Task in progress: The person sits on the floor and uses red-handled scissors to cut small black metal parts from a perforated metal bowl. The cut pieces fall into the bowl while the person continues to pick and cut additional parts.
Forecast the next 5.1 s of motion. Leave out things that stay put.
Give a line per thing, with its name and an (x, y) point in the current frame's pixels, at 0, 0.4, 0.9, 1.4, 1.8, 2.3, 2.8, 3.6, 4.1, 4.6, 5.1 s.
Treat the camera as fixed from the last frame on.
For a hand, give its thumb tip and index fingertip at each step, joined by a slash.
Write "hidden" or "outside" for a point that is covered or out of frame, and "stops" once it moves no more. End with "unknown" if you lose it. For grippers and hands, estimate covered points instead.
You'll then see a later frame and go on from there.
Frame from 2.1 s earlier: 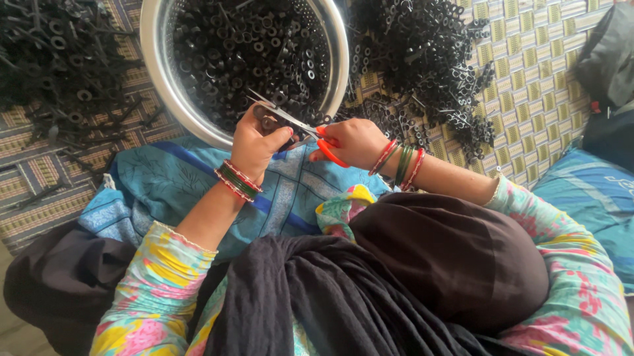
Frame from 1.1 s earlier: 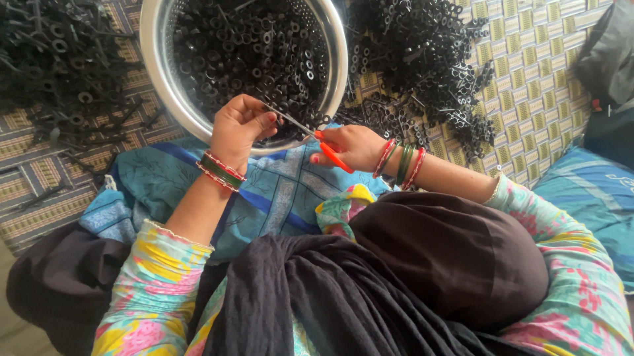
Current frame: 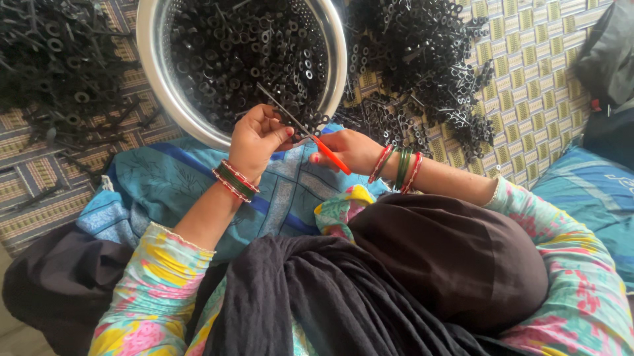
red-handled scissors: (307, 133) (307, 127) (319, 110) (318, 108) (307, 128) (305, 131) (305, 130) (313, 119) (306, 132) (307, 130) (309, 126)
black ring cluster: hidden hidden hidden (247, 81) (240, 91) (269, 117) (273, 121) (262, 109) (273, 117) (284, 124) (292, 135)
left hand: (294, 120)/(289, 111) (298, 126)/(292, 118) (159, 44)/(184, 49) (249, 83)/(242, 77) (258, 97)/(250, 82) (284, 115)/(274, 104) (291, 125)/(283, 108) (268, 107)/(268, 95) (286, 111)/(279, 110) (293, 119)/(284, 114) (298, 124)/(290, 119)
right hand: (312, 158)/(323, 159) (312, 148)/(322, 162) (316, 135)/(326, 150) (317, 134)/(327, 150) (311, 158)/(325, 140) (309, 162)/(329, 144) (310, 160)/(333, 146) (314, 141)/(332, 158) (312, 162)/(329, 153) (311, 157)/(324, 155) (312, 153)/(334, 157)

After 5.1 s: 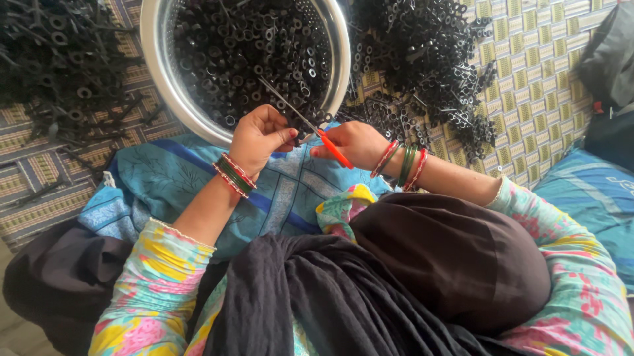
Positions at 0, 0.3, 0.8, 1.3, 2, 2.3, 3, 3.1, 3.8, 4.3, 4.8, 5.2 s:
red-handled scissors: (311, 125) (315, 113) (323, 108) (320, 105) (313, 116) (314, 116) (309, 125) (307, 127) (308, 128) (312, 123) (310, 132) (311, 130)
black ring cluster: hidden hidden hidden (253, 91) (249, 88) (261, 101) (276, 112) (277, 116) (279, 124) (261, 121) (274, 113) (282, 119)
left hand: (300, 122)/(293, 117) (148, 51)/(180, 57) (271, 102)/(273, 78) (263, 95)/(259, 64) (261, 78)/(263, 81) (252, 73)/(264, 97) (289, 115)/(283, 101) (291, 118)/(284, 105) (297, 128)/(292, 110) (279, 117)/(280, 104) (284, 107)/(277, 101) (288, 112)/(282, 106)
right hand: (314, 151)/(336, 156) (315, 143)/(338, 155) (319, 137)/(338, 150) (317, 136)/(333, 147) (316, 147)/(338, 144) (316, 146)/(340, 146) (314, 157)/(335, 137) (313, 157)/(332, 139) (316, 157)/(339, 146) (316, 147)/(338, 155) (315, 161)/(332, 151) (315, 156)/(327, 155)

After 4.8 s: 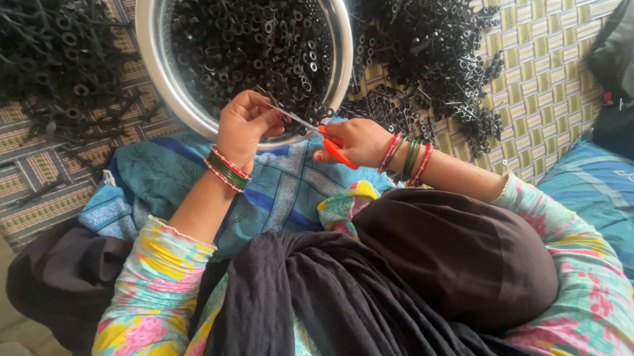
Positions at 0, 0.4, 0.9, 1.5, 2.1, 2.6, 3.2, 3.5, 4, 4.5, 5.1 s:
red-handled scissors: (311, 128) (312, 126) (312, 120) (320, 106) (318, 105) (317, 113) (307, 125) (307, 122) (309, 120) (317, 108) (322, 106)
black ring cluster: (274, 109) (282, 115) (294, 122) hidden hidden hidden hidden hidden hidden hidden hidden
black ring cluster: hidden hidden hidden hidden (262, 127) (251, 96) (273, 112) (273, 114) (280, 125) (263, 106) (200, 63)
left hand: (284, 102)/(278, 97) (288, 108)/(283, 102) (296, 116)/(293, 107) (152, 36)/(194, 47) (277, 126)/(274, 115) (262, 90)/(254, 78) (287, 111)/(274, 93) (292, 116)/(282, 95) (299, 126)/(296, 110) (273, 109)/(276, 91) (204, 50)/(197, 45)
right hand: (317, 157)/(334, 146) (317, 153)/(329, 151) (316, 145)/(329, 155) (320, 132)/(341, 151) (318, 133)/(338, 151) (319, 141)/(337, 149) (314, 158)/(334, 140) (314, 156)/(336, 141) (314, 154)/(339, 140) (319, 132)/(325, 147) (321, 133)/(333, 145)

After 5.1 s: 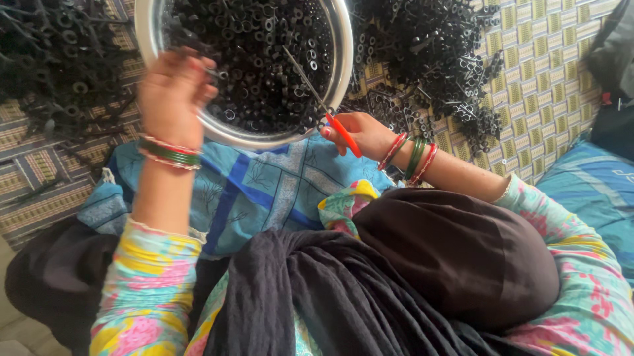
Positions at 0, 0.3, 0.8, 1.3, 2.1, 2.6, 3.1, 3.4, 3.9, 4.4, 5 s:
red-handled scissors: (322, 105) (310, 124) (308, 125) (342, 87) (375, 72) (351, 89) (339, 86) (334, 93) (313, 101) (297, 126) (296, 125)
black ring cluster: (200, 61) (266, 94) (277, 110) hidden hidden hidden hidden hidden hidden hidden hidden
black ring cluster: hidden hidden hidden hidden hidden hidden hidden (233, 96) (257, 108) (264, 113) (263, 118)
left hand: (204, 48)/(197, 43) (270, 90)/(263, 84) (284, 99)/(276, 94) (296, 89)/(288, 71) (246, 85)/(244, 50) (238, 82)/(238, 47) (251, 113)/(233, 87) (240, 81)/(237, 83) (263, 101)/(266, 95) (282, 114)/(271, 103) (283, 122)/(275, 103)
right hand: (321, 132)/(333, 144) (316, 156)/(330, 143) (314, 155)/(335, 148) (336, 108)/(337, 124) (358, 83)/(349, 106) (338, 105)/(335, 123) (325, 100)/(326, 121) (323, 125)/(321, 124) (314, 137)/(311, 137) (309, 156)/(317, 128) (308, 152)/(314, 136)

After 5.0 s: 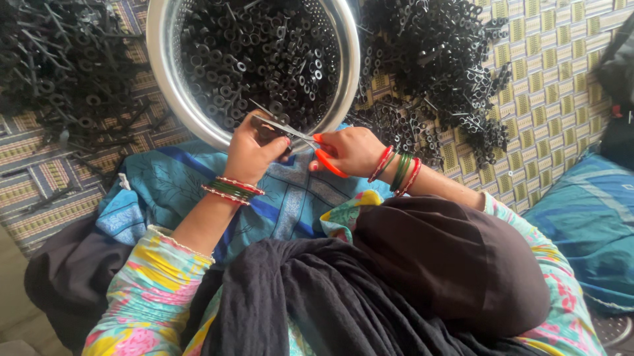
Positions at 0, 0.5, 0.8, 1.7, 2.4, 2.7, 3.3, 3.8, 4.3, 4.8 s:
red-handled scissors: (302, 136) (302, 132) (306, 129) (302, 138) (303, 134) (305, 132) (312, 122) (314, 102) (310, 114) (302, 129)
black ring cluster: (270, 131) (278, 138) (263, 131) (271, 125) (282, 133) (292, 143) hidden hidden hidden hidden
black ring cluster: hidden hidden hidden hidden hidden hidden (220, 77) (293, 136) (262, 116) (267, 122)
left hand: (290, 134)/(282, 115) (298, 144)/(292, 130) (279, 131)/(281, 122) (282, 118)/(274, 114) (294, 126)/(286, 112) (297, 138)/(292, 121) (244, 99)/(226, 67) (290, 139)/(292, 127) (278, 111)/(273, 103) (286, 119)/(274, 104)
right hand: (314, 163)/(320, 147) (311, 164)/(316, 139) (312, 156)/(326, 155) (310, 169)/(325, 155) (311, 166)/(324, 153) (311, 163)/(326, 157) (314, 150)/(329, 162) (311, 144)/(312, 126) (314, 148)/(323, 140) (314, 153)/(319, 132)

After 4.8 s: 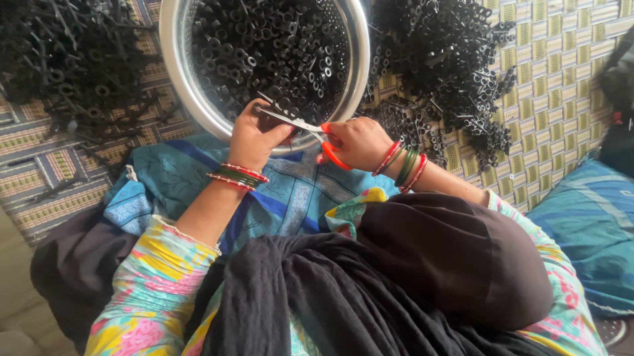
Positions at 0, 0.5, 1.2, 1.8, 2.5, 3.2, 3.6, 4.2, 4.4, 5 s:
red-handled scissors: (309, 127) (311, 130) (317, 126) (313, 134) (311, 131) (319, 121) (323, 119) (321, 103) (314, 120) (324, 124)
black ring cluster: (276, 118) (284, 127) (275, 126) (276, 112) (292, 127) hidden hidden hidden hidden hidden
black ring cluster: hidden hidden hidden hidden hidden hidden hidden (280, 131) (304, 132) (255, 100)
left hand: (296, 115)/(284, 101) (304, 130)/(298, 109) (295, 133)/(298, 125) (289, 109)/(283, 101) (303, 123)/(295, 118) (240, 79)/(242, 85) (236, 37)/(230, 5) (297, 129)/(290, 119) (299, 125)/(302, 119) (273, 107)/(268, 88)
right hand: (321, 150)/(326, 130) (321, 155)/(324, 133) (322, 152)/(338, 153) (320, 163)/(328, 142) (318, 162)/(331, 151) (322, 149)/(336, 159) (324, 145)/(340, 159) (318, 141)/(326, 144) (317, 151)/(324, 150) (330, 156)/(341, 142)

